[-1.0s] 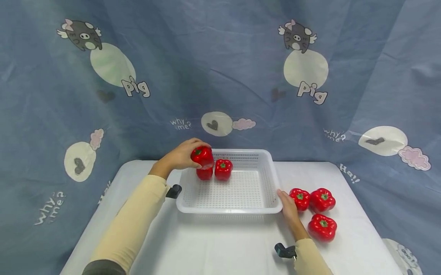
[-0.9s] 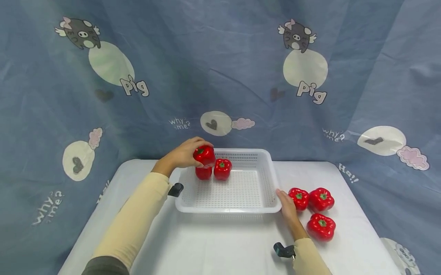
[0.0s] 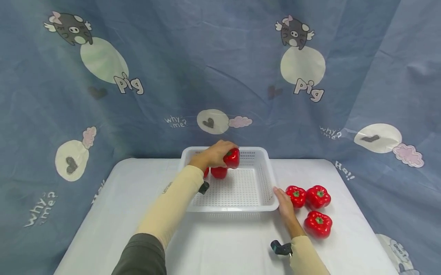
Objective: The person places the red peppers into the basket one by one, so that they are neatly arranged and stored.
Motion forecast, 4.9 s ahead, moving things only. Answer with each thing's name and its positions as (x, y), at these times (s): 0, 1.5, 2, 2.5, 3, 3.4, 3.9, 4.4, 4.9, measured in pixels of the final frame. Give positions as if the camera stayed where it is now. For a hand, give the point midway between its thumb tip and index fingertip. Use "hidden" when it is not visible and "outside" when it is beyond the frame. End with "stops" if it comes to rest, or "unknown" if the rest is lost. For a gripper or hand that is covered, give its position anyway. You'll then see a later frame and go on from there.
red bell pepper: (232, 157) (239, 170) stops
left hand: (226, 158) (234, 170) (235, 170) (234, 169) (230, 165) (220, 162) (197, 159) (177, 167) (164, 175)

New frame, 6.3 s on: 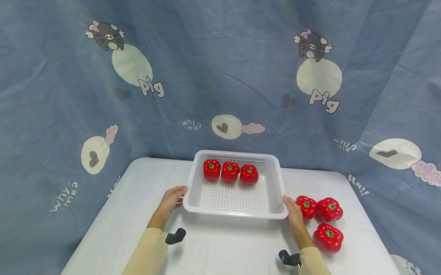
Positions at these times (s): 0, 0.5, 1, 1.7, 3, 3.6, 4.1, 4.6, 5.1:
red bell pepper: (329, 238) (329, 238) (329, 238) (329, 238) (329, 238) (328, 237) (329, 239) (328, 235) (325, 225)
right hand: (277, 195) (276, 194) (276, 194) (276, 199) (320, 219) (318, 229) (322, 233) (320, 227) (319, 219)

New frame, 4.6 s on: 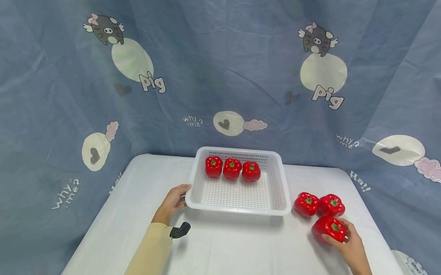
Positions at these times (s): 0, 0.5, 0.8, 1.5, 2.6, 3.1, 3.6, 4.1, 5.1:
red bell pepper: (330, 231) (327, 221) (325, 215) (303, 197) (258, 180) (241, 177) (227, 177) (219, 178) (211, 185)
right hand: (322, 224) (321, 215) (318, 208) (297, 190) (252, 175) (234, 173) (220, 173) (213, 174) (204, 181)

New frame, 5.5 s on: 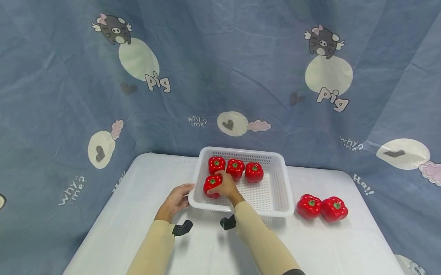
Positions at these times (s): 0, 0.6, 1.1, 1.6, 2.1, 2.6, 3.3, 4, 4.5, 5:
right hand: (206, 182) (209, 181) (221, 176) (239, 178) (260, 183) (286, 188) (307, 196) (300, 202) (300, 203) (304, 199)

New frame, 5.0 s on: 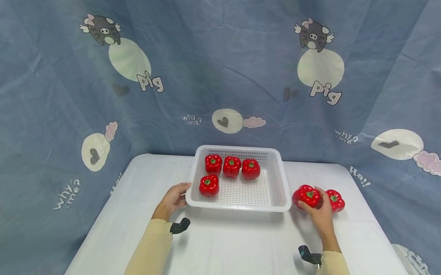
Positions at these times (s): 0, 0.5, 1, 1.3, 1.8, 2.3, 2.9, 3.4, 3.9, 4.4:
red bell pepper: (307, 197) (308, 190) (302, 184) (293, 183) (278, 183) (266, 181) (251, 179) (241, 179) (238, 181) (234, 184)
right hand: (301, 194) (303, 186) (297, 179) (289, 178) (272, 178) (260, 176) (245, 176) (234, 176) (230, 177) (226, 180)

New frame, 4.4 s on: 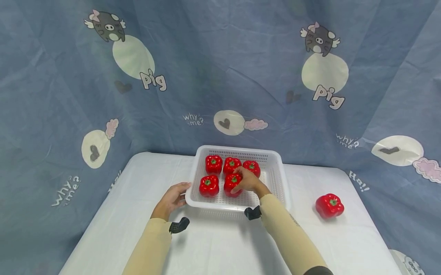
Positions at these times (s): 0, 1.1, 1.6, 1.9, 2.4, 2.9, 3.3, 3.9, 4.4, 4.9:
right hand: (226, 181) (226, 182) (237, 178) (244, 176) (259, 177) (274, 180) (297, 182) (331, 191) (329, 199) (326, 203)

